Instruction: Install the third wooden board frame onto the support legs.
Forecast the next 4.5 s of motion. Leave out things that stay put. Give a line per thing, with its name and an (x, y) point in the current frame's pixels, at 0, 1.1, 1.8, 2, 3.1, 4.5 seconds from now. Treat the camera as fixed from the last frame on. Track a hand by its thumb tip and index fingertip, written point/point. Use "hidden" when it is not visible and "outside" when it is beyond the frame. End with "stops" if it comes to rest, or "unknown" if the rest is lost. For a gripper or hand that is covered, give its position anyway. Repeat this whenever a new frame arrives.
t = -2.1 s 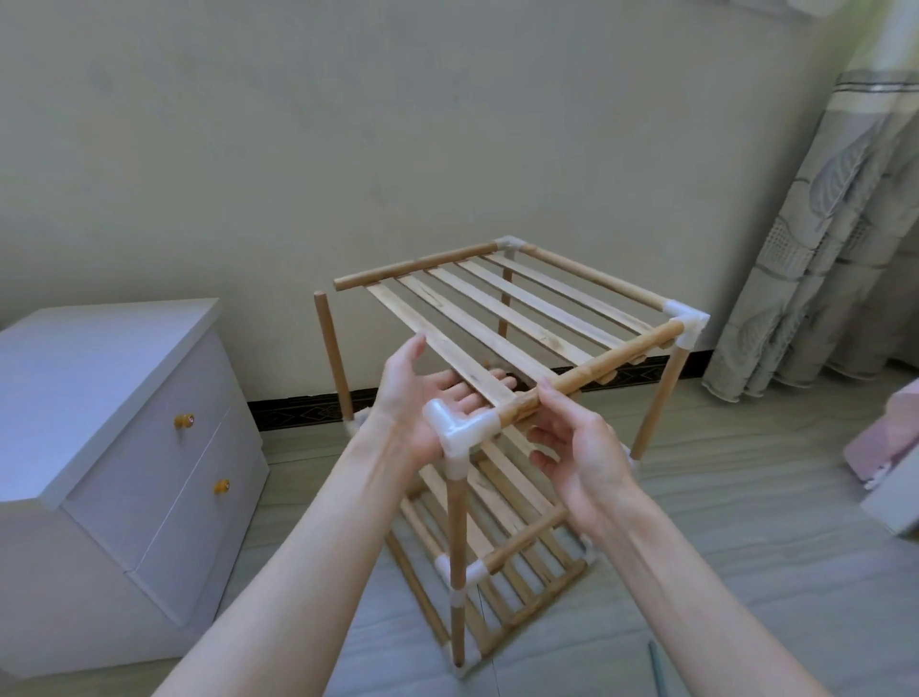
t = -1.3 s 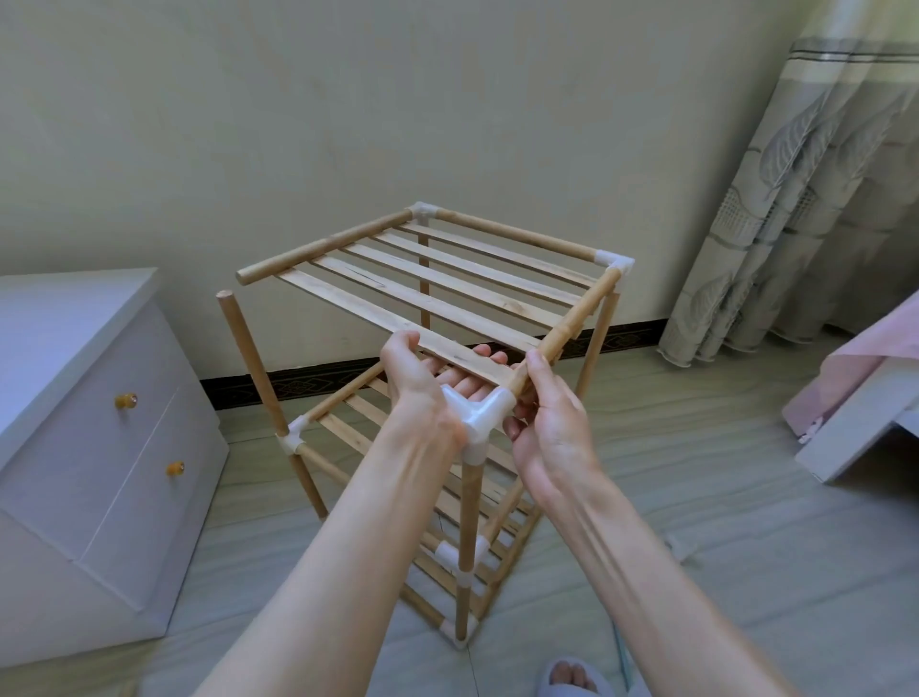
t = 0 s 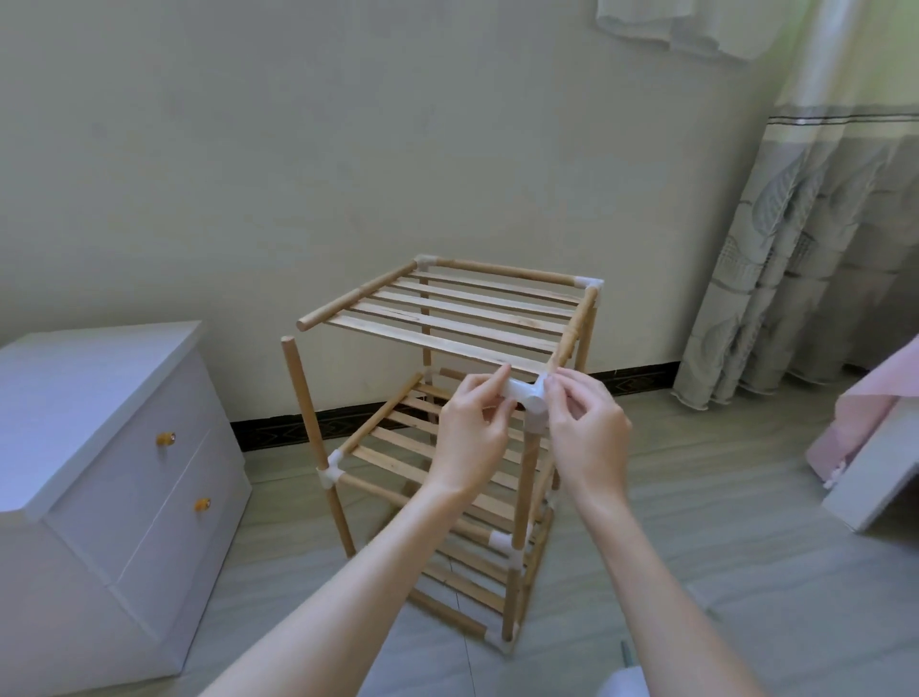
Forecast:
wooden slatted shelf rack: (452, 431) (434, 501) (434, 501) (434, 501) (472, 419) (475, 437)
round wooden rod: hidden outside outside outside (419, 379) (454, 384)
left hand: (514, 396)/(508, 357) (259, 557)/(264, 512) outside outside (457, 376)/(470, 360) (525, 371)/(529, 374)
right hand: (550, 374)/(545, 363) (340, 562)/(355, 508) outside outside/(326, 693) (615, 349)/(616, 345) (650, 363)/(623, 349)

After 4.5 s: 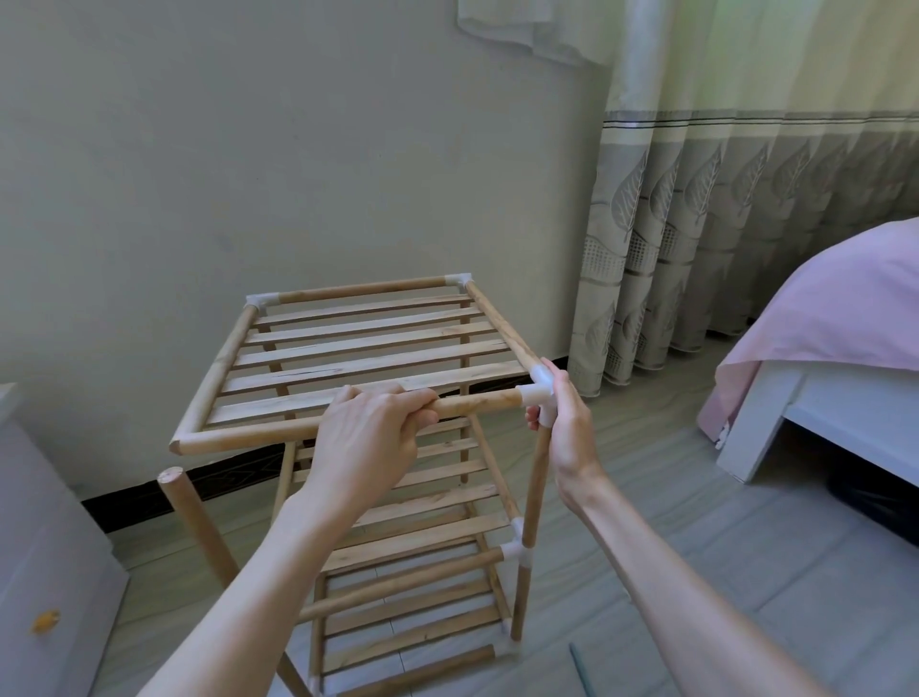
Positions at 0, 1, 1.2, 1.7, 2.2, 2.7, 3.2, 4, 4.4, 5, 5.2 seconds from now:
round wooden rod: (352, 423) (356, 384) (356, 384) (356, 384) (356, 384) (356, 384) (356, 384) (424, 399) (417, 401) (421, 401) (425, 397)
white plastic corner connector: (632, 580) (632, 580) (632, 580) (600, 595) (558, 614) (394, 519) (182, 464) (129, 448) (116, 435) (152, 450) (154, 448)
left hand: (426, 400)/(433, 401) (468, 581)/(502, 523) outside/(518, 637) outside/(492, 648) (503, 692)/(509, 628) (410, 595)/(384, 488) (198, 470)/(196, 420) (141, 455)/(110, 391) (109, 427)/(153, 417) (146, 442)/(161, 416) (151, 428)/(140, 408)
right hand: (555, 370)/(528, 358) (606, 512)/(608, 491) (630, 593)/(636, 574) (629, 593)/(628, 574) (567, 609)/(568, 609) (409, 487)/(390, 504) (202, 422)/(200, 451) (230, 426)/(221, 460) (173, 462)/(157, 466) (219, 422)/(209, 477) (261, 405)/(236, 428)

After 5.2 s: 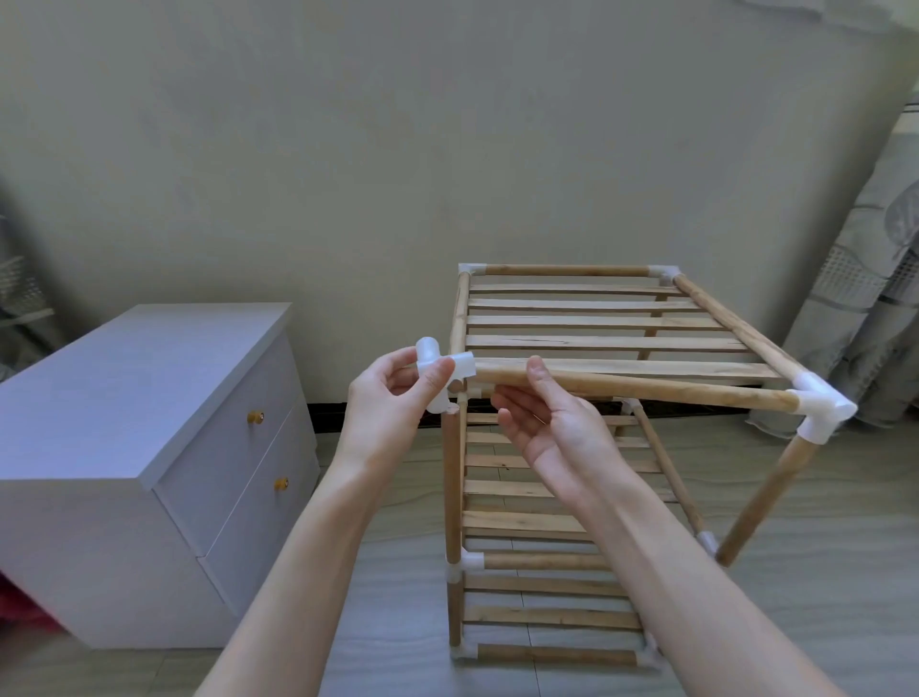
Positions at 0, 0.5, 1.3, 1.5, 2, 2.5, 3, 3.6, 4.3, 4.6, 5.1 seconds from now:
wooden slatted shelf rack: (589, 454) (589, 454) (607, 473) (612, 470) (565, 453) (512, 459) stops
round wooden rod: (635, 388) (634, 384) (728, 389) (792, 386) (766, 353) (690, 324) (694, 324) (699, 324) (696, 329) stops
white plastic corner connector: (441, 371) (442, 368) (567, 408) (666, 431) (735, 423) (721, 390) (738, 397) (748, 398) (739, 416) (732, 414) (725, 421)
left hand: (446, 354)/(428, 336) (450, 350)/(428, 334) (517, 398)/(526, 372) (587, 428)/(593, 382) (701, 422)/(643, 407) (679, 416)/(642, 393) (661, 420)/(656, 399) (687, 397)/(672, 378) (688, 397)/(676, 377) (739, 424)/(659, 407) (715, 409)/(666, 425)
right hand: (526, 356)/(500, 371) (533, 352)/(504, 363) (664, 371)/(613, 396) (757, 384)/(688, 401) (774, 354)/(735, 392) (733, 354)/(696, 383) (749, 375)/(715, 384) (760, 376)/(727, 386) (744, 384)/(711, 389) (744, 383)/(738, 366) (721, 387)/(696, 402)

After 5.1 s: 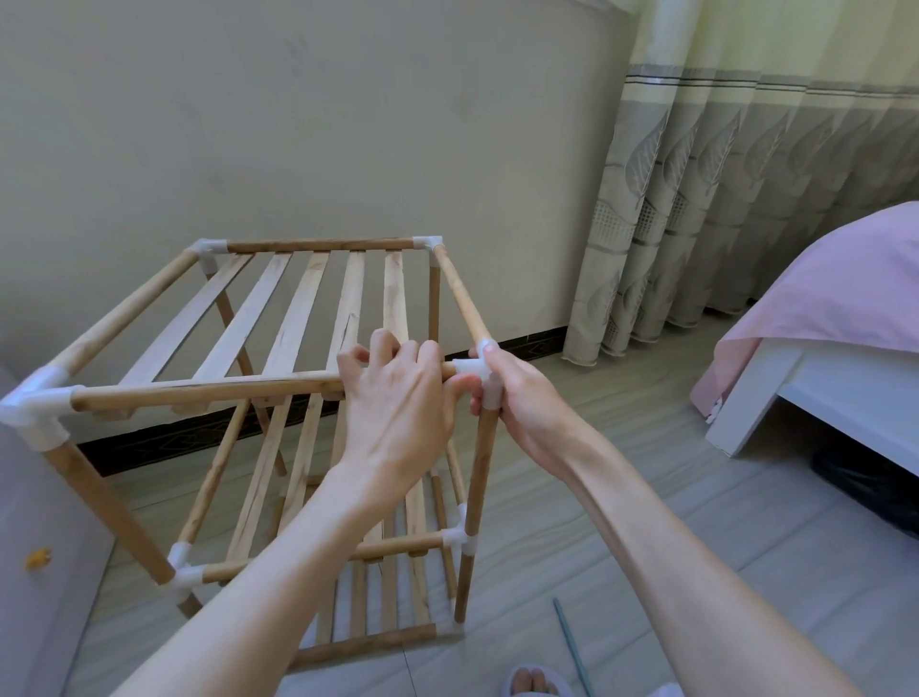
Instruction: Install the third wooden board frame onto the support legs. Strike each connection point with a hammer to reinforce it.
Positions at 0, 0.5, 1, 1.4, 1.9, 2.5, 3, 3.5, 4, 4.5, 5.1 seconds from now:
wooden slatted shelf rack: (316, 453) (316, 456) (298, 445) (262, 467) (261, 467) (247, 442) (244, 446) (252, 449) stops
round wooden rod: (459, 292) (453, 293) (431, 306) (310, 356) (229, 388) (213, 376) (204, 380) (210, 367) stops
white plastic corner connector: (481, 374) (475, 374) (411, 399) (178, 484) hidden hidden hidden outside stops
small teal hammer: (573, 650) (573, 650) (573, 650) (573, 650) (573, 650) (573, 650) (573, 650) (573, 650) (573, 650) (567, 637) (479, 483)
left hand: (471, 365)/(434, 388) (404, 367)/(393, 345) (350, 398)/(342, 397) (245, 373)/(212, 340) (162, 440)/(132, 363) (162, 376)/(136, 353) (166, 379)/(120, 366) (168, 377)/(144, 324) (362, 577)/(369, 507) (368, 532)/(364, 481) (342, 543)/(352, 480)
right hand: (480, 341)/(460, 360) (486, 336)/(460, 360) (433, 350)/(412, 350) (311, 414)/(304, 344) (281, 384)/(291, 316) (287, 372)/(325, 321) (276, 373)/(324, 323) (363, 391)/(344, 345) (587, 577)/(586, 570) (559, 625)/(568, 624) (486, 455)/(491, 464)

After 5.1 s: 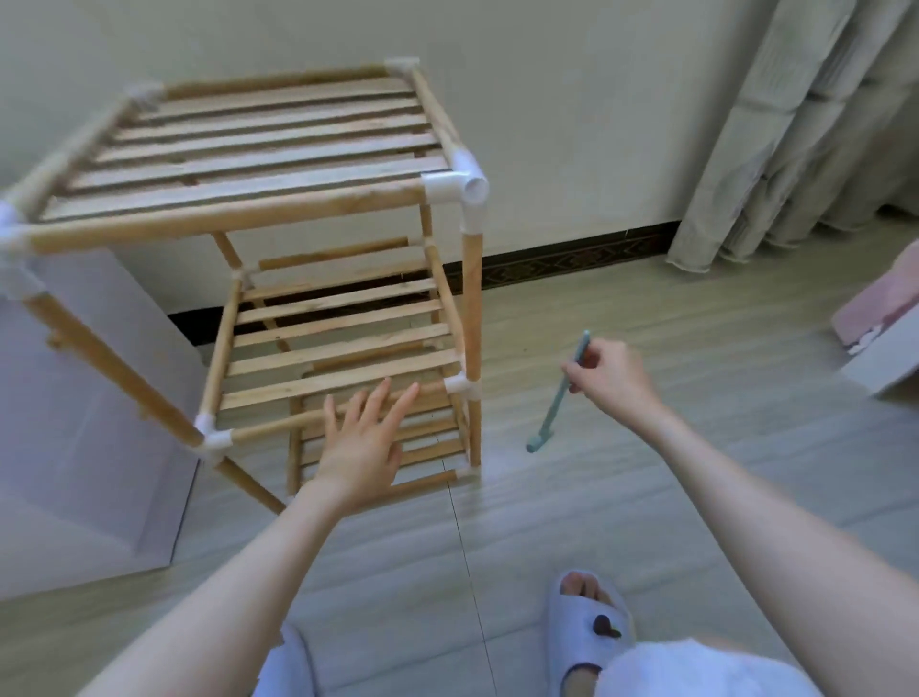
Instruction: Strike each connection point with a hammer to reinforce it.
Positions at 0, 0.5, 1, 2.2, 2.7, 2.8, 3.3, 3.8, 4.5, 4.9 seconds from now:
small teal hammer: (559, 395) hidden outside outside outside hidden hidden hidden hidden hidden
left hand: (399, 433)/(410, 371) (232, 269)/(256, 212) (12, 279)/outside outside/(38, 222) outside/(54, 252) outside/(50, 243) outside/(70, 253) (330, 253)/(330, 191) (329, 222)/(335, 200) (329, 214)/(337, 197)
right hand: (565, 361)/(569, 372) (563, 200)/(533, 203) (220, 246)/(224, 274) (165, 262)/(190, 274) (164, 300)/(183, 302) (128, 186)/(128, 205) (206, 268)/(204, 286) (540, 180)/(526, 245) (499, 243)/(503, 299) (592, 66)/(565, 137)

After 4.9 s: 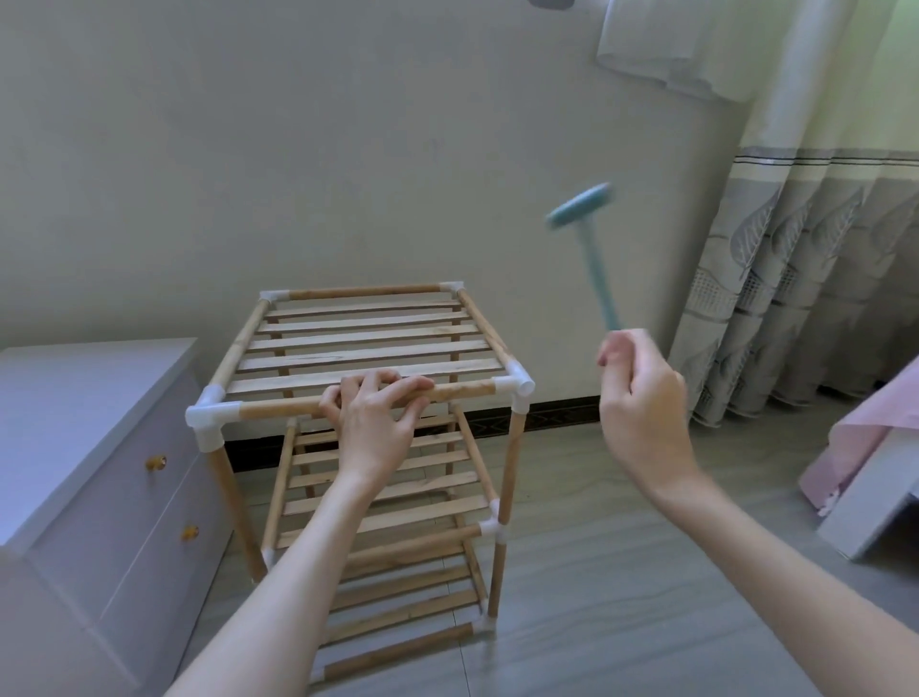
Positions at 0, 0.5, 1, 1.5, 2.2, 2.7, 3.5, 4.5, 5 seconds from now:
wooden slatted shelf rack: (370, 471) (368, 468) (366, 475) (339, 478) (326, 478) (330, 479) (341, 464) (372, 482) (371, 483)
round wooden rod: (366, 400) (358, 399) (261, 397) (194, 381) (172, 380) (178, 381) (196, 371) (223, 348) (228, 346)
white plastic corner connector: (210, 417) (198, 409) (162, 356) (150, 331) (130, 331) (133, 329) (155, 320) (260, 297) (262, 296)
small teal hammer: (595, 266) (540, 375) (472, 379) (409, 352) (361, 357) (351, 416) (510, 350) (548, 289) (507, 378)
left hand: (428, 393)/(433, 383) (421, 390)/(425, 394) (353, 400)/(352, 409) (278, 438)/(277, 428) (263, 445)/(262, 438) (266, 447)/(265, 438) (392, 393)/(378, 356) (323, 407)/(337, 399) (325, 409)/(337, 398)
right hand: (595, 350)/(584, 379) (581, 404)/(583, 441) (514, 403)/(509, 432) (439, 406)/(438, 434) (417, 373)/(411, 401) (393, 424)/(400, 450) (541, 383)/(529, 416) (587, 343)/(574, 382) (554, 387)/(559, 424)

